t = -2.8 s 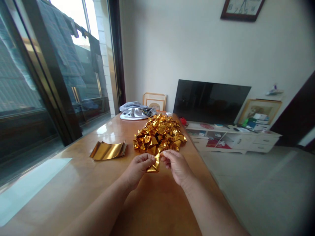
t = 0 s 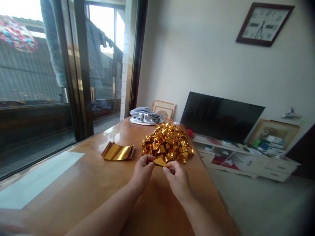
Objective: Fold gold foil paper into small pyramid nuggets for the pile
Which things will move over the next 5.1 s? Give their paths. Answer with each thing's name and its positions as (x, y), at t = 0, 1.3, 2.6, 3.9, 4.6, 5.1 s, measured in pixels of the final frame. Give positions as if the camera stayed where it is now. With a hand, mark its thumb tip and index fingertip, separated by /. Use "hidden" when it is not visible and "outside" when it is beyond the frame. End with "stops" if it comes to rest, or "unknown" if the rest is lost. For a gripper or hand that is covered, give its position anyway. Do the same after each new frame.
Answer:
right hand: (164, 167)/(166, 168) (168, 168)/(165, 158) (169, 167)/(166, 159) (170, 167)/(167, 171) (170, 167)/(169, 174) (173, 162)/(169, 162)

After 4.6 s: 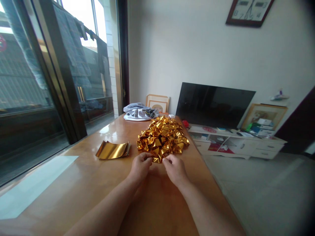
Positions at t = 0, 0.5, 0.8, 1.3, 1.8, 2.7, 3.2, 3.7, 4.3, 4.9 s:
folded gold foil nugget: (157, 159) (158, 157) (156, 158) (156, 157) (158, 157) (159, 163) (162, 164) (162, 165) (160, 163) (160, 167)
left hand: (154, 159)/(154, 158) (154, 159)/(154, 160) (153, 157)/(153, 160) (154, 159)/(154, 161) (150, 158)/(153, 157) (155, 161)/(160, 159) (156, 161)/(157, 162) (157, 162)/(155, 168) (156, 160)/(152, 164) (155, 163)/(153, 166)
right hand: (165, 159)/(165, 166) (167, 154)/(164, 155) (160, 161)/(158, 155) (160, 161)/(160, 155) (167, 154)/(167, 159) (163, 161)/(162, 162) (167, 159)/(165, 162) (166, 159)/(165, 163) (166, 156)/(165, 161) (164, 161)/(165, 164)

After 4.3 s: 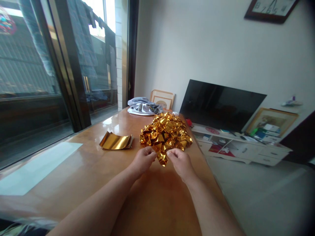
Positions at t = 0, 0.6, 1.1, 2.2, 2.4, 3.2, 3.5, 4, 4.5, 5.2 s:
folded gold foil nugget: (162, 158) (162, 161) (164, 160) (165, 158) (164, 158) (160, 150) (162, 151) (164, 154) (162, 154) (160, 158)
left hand: (158, 154)/(154, 158) (157, 157)/(155, 160) (161, 154)/(157, 159) (162, 156)/(159, 159) (162, 155)/(158, 159) (156, 150)/(152, 152) (159, 151)/(156, 154) (161, 154)/(159, 157) (158, 154)/(160, 154) (160, 156)/(157, 158)
right hand: (169, 152)/(168, 157) (166, 156)/(167, 159) (169, 153)/(170, 158) (169, 151)/(172, 156) (169, 151)/(172, 156) (167, 153)/(168, 158) (169, 150)/(169, 154) (171, 150)/(168, 150) (164, 161)/(162, 145) (167, 154)/(163, 153)

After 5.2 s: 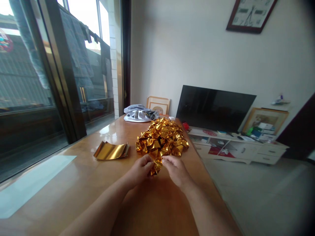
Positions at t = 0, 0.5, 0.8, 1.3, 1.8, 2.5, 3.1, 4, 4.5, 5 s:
folded gold foil nugget: (156, 165) (159, 162) (160, 159) (153, 160) (152, 162) (155, 159) (158, 157) stops
left hand: (156, 164)/(153, 166) (156, 157)/(156, 162) (160, 161)/(160, 157) (148, 150)/(155, 158) (150, 152)/(156, 159) (150, 153)/(155, 156) (157, 159)/(157, 153) (156, 161)/(158, 154) (153, 156)/(157, 156) (154, 158)/(157, 161)
right hand: (163, 160)/(160, 160) (165, 158)/(164, 162) (165, 157)/(163, 159) (160, 164)/(160, 155) (158, 165)/(158, 163) (162, 161)/(163, 155) (164, 159)/(162, 158) (166, 158)/(164, 154) (167, 157)/(167, 154) (165, 158)/(165, 156)

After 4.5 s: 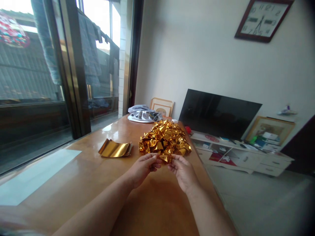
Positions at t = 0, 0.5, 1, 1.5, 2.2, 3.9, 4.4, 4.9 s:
left hand: (157, 156)/(161, 157) (159, 159)/(160, 162) (157, 159)/(160, 159) (154, 157)/(157, 160) (158, 155)/(154, 160) unknown
right hand: (171, 159)/(170, 156) (169, 159)/(169, 158) (168, 159)/(165, 157) (168, 157)/(165, 161) (170, 159)/(169, 160) (171, 160)/(168, 166) stops

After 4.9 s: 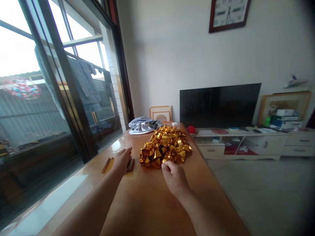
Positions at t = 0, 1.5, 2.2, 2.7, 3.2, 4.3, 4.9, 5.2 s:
gold foil sheet with white back: (113, 165) (113, 165) (114, 166) (113, 164) (133, 163) (156, 191) (155, 186) (151, 184)
right hand: (164, 165)/(164, 173) (161, 172)/(163, 180) (161, 173)/(163, 180) (162, 172)/(163, 179) (163, 166)/(165, 160) (166, 185)/(164, 186) (167, 183)/(167, 186) (163, 198)/(163, 199)

